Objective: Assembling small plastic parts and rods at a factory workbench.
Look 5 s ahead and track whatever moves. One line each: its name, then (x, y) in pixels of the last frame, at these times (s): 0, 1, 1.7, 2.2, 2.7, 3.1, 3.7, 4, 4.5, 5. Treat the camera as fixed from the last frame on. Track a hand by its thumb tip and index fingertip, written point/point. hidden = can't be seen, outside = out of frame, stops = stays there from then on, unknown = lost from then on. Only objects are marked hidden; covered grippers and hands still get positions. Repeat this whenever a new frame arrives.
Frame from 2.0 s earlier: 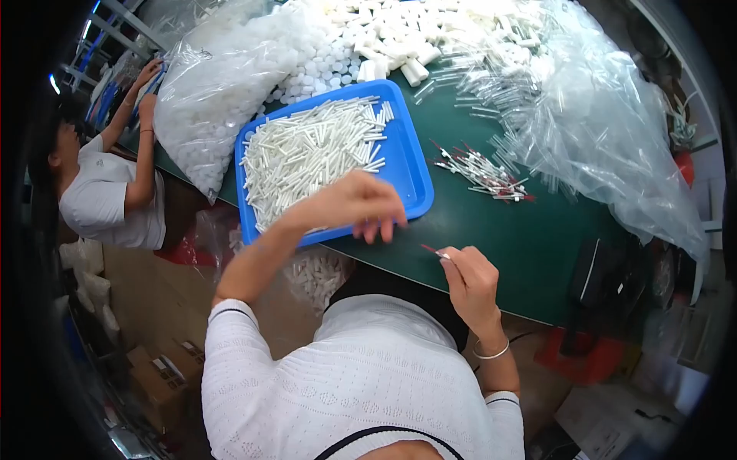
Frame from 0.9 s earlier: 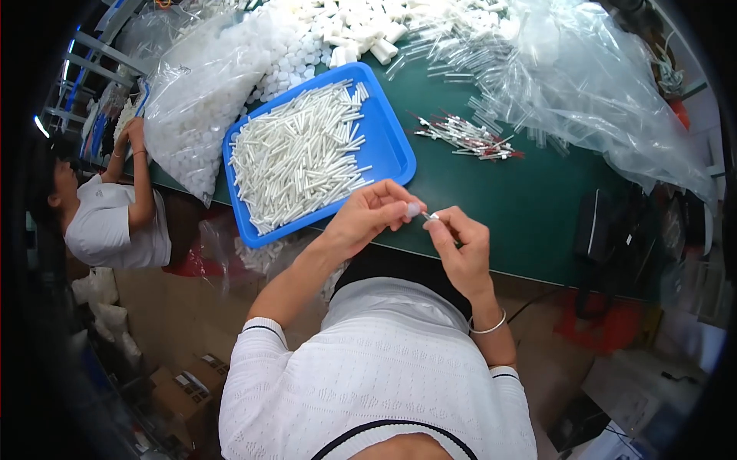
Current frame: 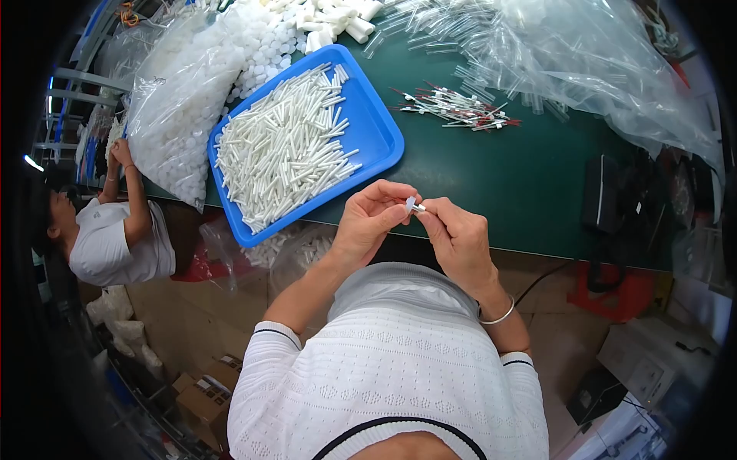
red-wired pin with white plug: (419, 208) (418, 211) (439, 171) hidden hidden hidden hidden hidden hidden hidden
round translucent cap: (410, 204) (427, 200) (452, 167) (424, 190) (444, 172) (452, 166) (452, 153) (448, 172) (444, 180) (429, 195)
thin white sleeve: hidden hidden (402, 176) (413, 190) (418, 172) (427, 163) (428, 152) (428, 169) (425, 178) hidden
white foam cylinder: hidden hidden hidden hidden hidden hidden (398, 140) (417, 180) (416, 190) (405, 195)
left hand: (403, 213)/(411, 193) (333, 105)/(332, 99) (395, 187)/(401, 174) (404, 201)/(406, 185) (324, 41)/(316, 43) (312, 39)/(306, 40) (394, 152)/(390, 136) (403, 187)/(405, 169) (399, 198)/(405, 181) (394, 205)/(395, 185)
right hand: (420, 215)/(423, 213) (430, 202)/(418, 188) (459, 173)/(450, 151) (422, 186)/(420, 190) (440, 179)/(440, 158) (453, 171)/(447, 155) (461, 153)/(441, 144) (460, 171)/(441, 162) (458, 177)/(435, 171) (421, 206)/(423, 189)

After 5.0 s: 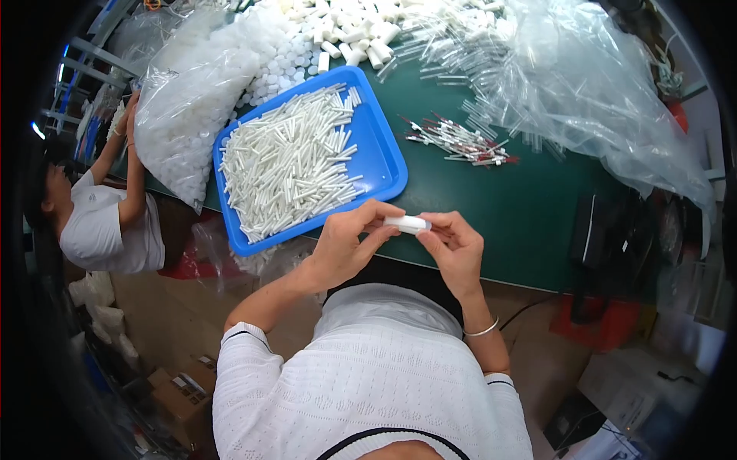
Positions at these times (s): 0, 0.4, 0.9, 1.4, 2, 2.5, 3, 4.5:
round translucent cap: (427, 225) (451, 225) (480, 228) (446, 256) (414, 264) (421, 257) (427, 251) hidden
white foam cylinder: (404, 223) (431, 214) (459, 218) (424, 253) (403, 262) (413, 268) (412, 264) hidden
clear plastic tube: hidden hidden (424, 214) (408, 250) hidden hidden hidden hidden
left hand: (393, 232)/(396, 214) (388, 71)/(378, 67) (429, 227)/(440, 212) (407, 258)/(415, 248) (406, 263)/(403, 259) (416, 280)/(412, 267) (417, 257)/(413, 282) (408, 116)/(416, 109)
right hand: (418, 235)/(421, 219) (435, 223)/(440, 209) (461, 228)/(462, 210) (434, 270)/(445, 236) (415, 271)/(418, 263) (425, 272)/(420, 263) (433, 259)/(430, 242) (453, 199)/(446, 182)

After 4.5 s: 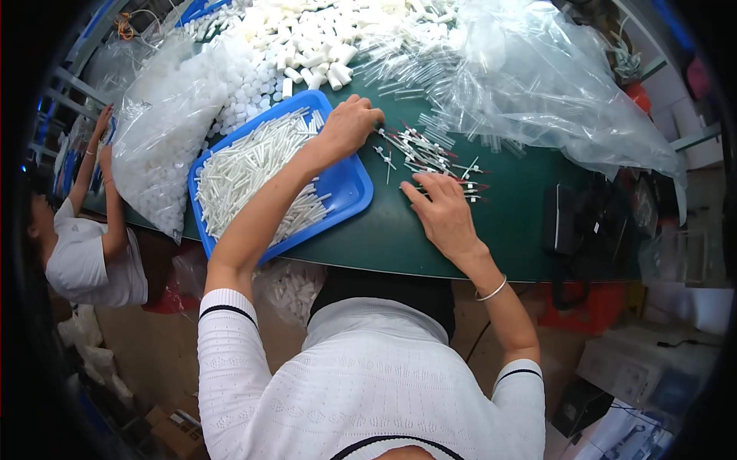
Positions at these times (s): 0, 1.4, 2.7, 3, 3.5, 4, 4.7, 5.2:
red-wired pin with white plug: hidden (416, 200) (390, 236) (390, 238) (387, 242) (380, 243) (393, 223) (405, 206)
round translucent cap: hidden hidden (361, 219) (362, 221) (362, 224) (372, 238) (384, 237) (413, 201)
left hand: (370, 129)/(378, 122) (279, 97)/(273, 97) (351, 225)/(359, 208) (354, 227)/(361, 210) (352, 229)/(361, 213) (369, 249)/(369, 232) (323, 193)/(323, 188) (366, 220)/(372, 212)
right hand: (420, 203)/(411, 188) (415, 204)/(405, 207) (393, 240)/(398, 245) (392, 242)/(397, 245) (392, 244)/(394, 244) (378, 244)/(381, 242) (386, 243)/(380, 226) (419, 209)/(412, 186)

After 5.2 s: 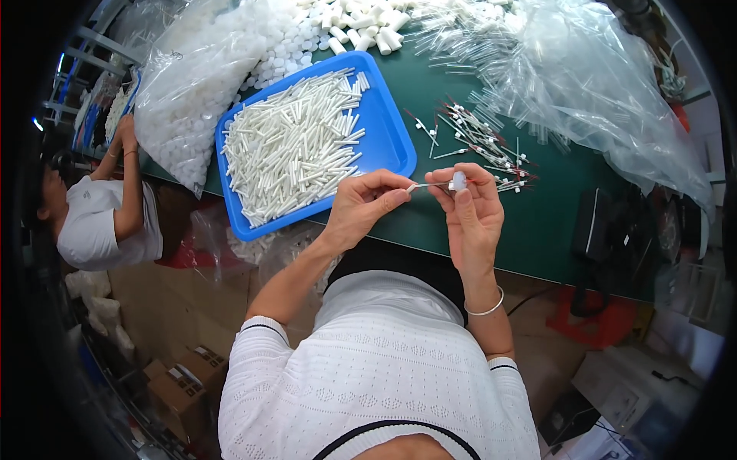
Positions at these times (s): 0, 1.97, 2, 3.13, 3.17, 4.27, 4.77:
round translucent cap: (458, 181) (464, 197) (464, 199) (474, 198) (473, 202) (451, 224) (429, 247)
thin white sleeve: (411, 187) (443, 190) (443, 192) hidden hidden hidden hidden
white foam cylinder: hidden (433, 198) (432, 199) (454, 186) (453, 189) (427, 221) (420, 245)
left hand: (404, 194)/(411, 187) (421, 203)/(424, 191) (419, 203)/(423, 194) (439, 71)/(434, 66) (436, 67)/(431, 63) (418, 231)/(424, 223) (422, 245)/(413, 245)
right hand: (465, 190)/(459, 165) (474, 198)/(461, 185) (474, 200)/(460, 186) (457, 198)/(464, 181) (458, 200)/(464, 183) (448, 246)/(459, 213) (431, 253)/(427, 246)

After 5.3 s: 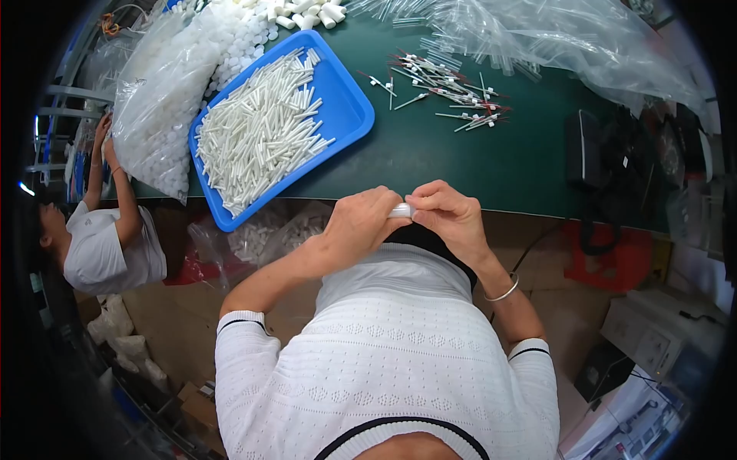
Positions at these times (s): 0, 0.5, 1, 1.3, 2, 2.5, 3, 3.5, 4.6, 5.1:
round translucent cap: (409, 201) (411, 204) (404, 186) (373, 189) hidden hidden hidden hidden hidden hidden
white foam cylinder: (400, 210) (399, 220) (399, 209) (373, 212) hidden hidden hidden hidden hidden hidden
red-wired pin with white plug: hidden hidden hidden hidden hidden (467, 111) (409, 161) (403, 170) (404, 194) (417, 126)
round translucent cap: hidden hidden hidden hidden hidden hidden (374, 149) (372, 155) (401, 180) (428, 123)
left hand: (404, 222)/(398, 205) (402, 199)/(408, 229) (387, 183)/(406, 225) (356, 189)/(383, 217) (265, 88)/(268, 88) (288, 40)/(286, 39) (359, 151)/(376, 135) (363, 161)/(371, 143) (314, 121)/(315, 114) (369, 153)/(373, 141)
right hand: (415, 215)/(408, 201) (408, 207)/(404, 198) (398, 227)/(408, 182) (377, 233)/(371, 185) (436, 115)/(437, 108) (461, 114)/(460, 110) (414, 167)/(417, 165) (407, 176)/(412, 177) (405, 169)/(394, 175) (438, 124)/(422, 106)

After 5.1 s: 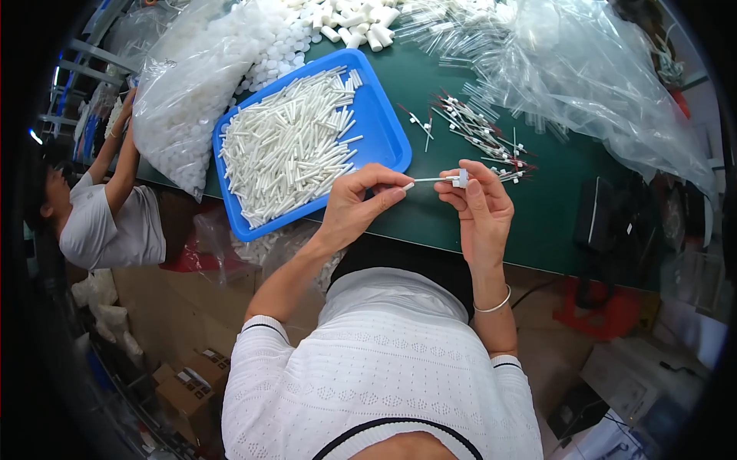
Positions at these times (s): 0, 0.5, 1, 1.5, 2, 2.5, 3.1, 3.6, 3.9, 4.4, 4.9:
round translucent cap: (463, 178) (425, 196) (462, 175) (496, 182) (462, 191) (444, 197) (485, 215) (465, 223) (452, 228) (432, 235) hidden
thin white sleeve: (408, 186) (414, 194) (437, 165) (471, 171) (439, 183) hidden hidden hidden hidden hidden hidden
white foam cylinder: hidden hidden hidden hidden (428, 193) (423, 190) (466, 200) (468, 212) (450, 221) (424, 235) (415, 240)
clear plastic tube: hidden hidden hidden hidden hidden hidden hidden (440, 205) (422, 216) hidden hidden
left hand: (401, 194)/(406, 182) (400, 194)/(404, 189) (391, 84)/(385, 80) (386, 59)/(376, 55) (413, 202)/(421, 188) (413, 198)/(417, 178) (482, 112)/(486, 106) (447, 216)/(461, 203) (433, 226)/(443, 212) (424, 229)/(414, 237) (419, 250)/(416, 235)
right hand: (473, 182)/(460, 160) (430, 191)/(427, 201) (453, 187)/(455, 166) (496, 184)/(492, 168) (472, 192)/(458, 178) (434, 208)/(441, 187) (467, 212)/(478, 197) (474, 225)/(478, 205) (453, 234)/(459, 208) (435, 237)/(435, 233) (426, 246)/(424, 232)

